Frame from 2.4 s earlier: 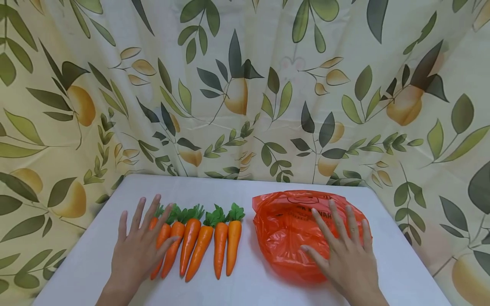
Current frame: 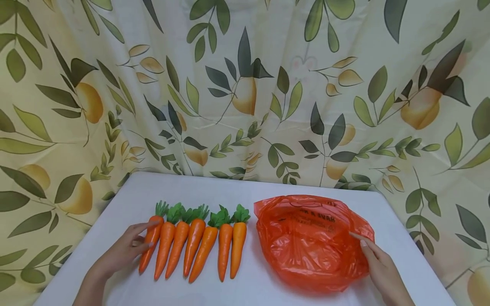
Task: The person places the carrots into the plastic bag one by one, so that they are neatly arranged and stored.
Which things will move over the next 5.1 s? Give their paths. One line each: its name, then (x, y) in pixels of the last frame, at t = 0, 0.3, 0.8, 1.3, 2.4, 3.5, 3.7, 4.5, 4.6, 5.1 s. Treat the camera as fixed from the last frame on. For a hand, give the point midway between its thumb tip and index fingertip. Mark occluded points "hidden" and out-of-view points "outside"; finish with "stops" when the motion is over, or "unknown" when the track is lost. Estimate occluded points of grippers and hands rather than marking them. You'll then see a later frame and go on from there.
orange carrot with spiky green stalks: (151, 241) (151, 241) (151, 240) (150, 239) (178, 223) (247, 235) (256, 235) (296, 246) (300, 246) (314, 244)
left hand: (166, 234) (167, 235) (170, 235) (166, 233) (192, 220) (261, 230) (270, 234) (312, 248) (317, 247) (331, 244)
right hand: (364, 234) (363, 236) (364, 239) (363, 241) (362, 242) (359, 242) (357, 242) (355, 243) stops

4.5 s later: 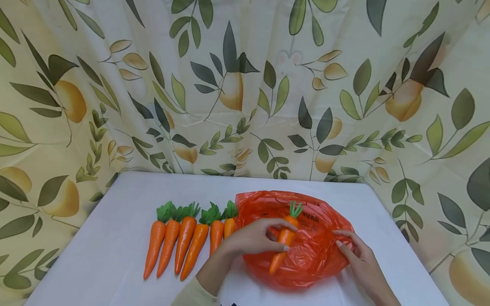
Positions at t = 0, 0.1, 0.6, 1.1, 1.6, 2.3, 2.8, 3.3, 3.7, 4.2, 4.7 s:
orange carrot with spiky green stalks: (285, 240) (288, 239) (304, 237) (310, 243) stops
left hand: (301, 241) (305, 240) (319, 236) (326, 242) (327, 242) (323, 239) (316, 230) (296, 218) (262, 211) (213, 213) (180, 217)

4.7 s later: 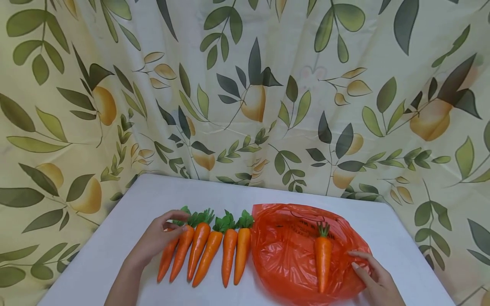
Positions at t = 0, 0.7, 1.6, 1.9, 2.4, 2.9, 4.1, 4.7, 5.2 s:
orange carrot with leafy top: (168, 252) (168, 252) (172, 246) (172, 246) (167, 241) (178, 232) (226, 223) (250, 226) (266, 228)
left hand: (196, 222) (181, 239) (186, 243) (186, 243) (179, 235) (188, 227) (231, 220) (255, 223) (272, 227)

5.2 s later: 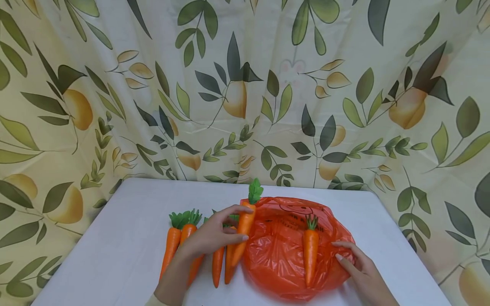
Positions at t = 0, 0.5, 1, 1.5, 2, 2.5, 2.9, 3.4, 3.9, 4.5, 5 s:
orange carrot with leafy top: (243, 227) (265, 232) (284, 238) (299, 247) (300, 254) (297, 253) stops
left hand: (259, 224) (282, 228) (300, 232) (314, 244) (315, 248) (312, 246) (311, 245) (311, 247) (311, 244) (299, 230) (283, 226)

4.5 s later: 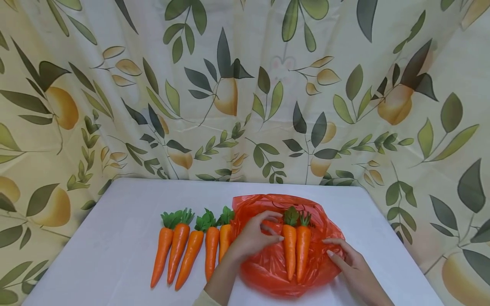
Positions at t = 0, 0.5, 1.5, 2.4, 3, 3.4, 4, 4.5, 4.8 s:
left hand: (291, 227) (276, 223) (228, 224) (176, 233) (176, 237) (179, 240) (180, 243) (178, 243) (176, 241)

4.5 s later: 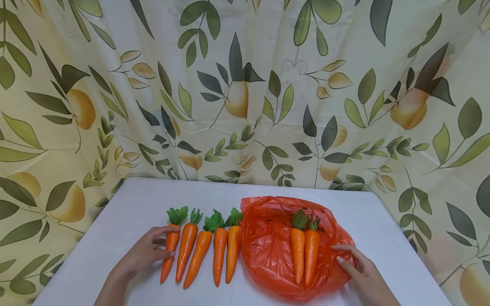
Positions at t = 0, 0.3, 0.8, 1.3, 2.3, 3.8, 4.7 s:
orange carrot with leafy top: (171, 249) (170, 247) (174, 239) (180, 230) (200, 226) (241, 229) (268, 236)
left hand: (187, 242) (185, 241) (189, 230) (196, 223) (216, 218) (255, 220) (284, 229)

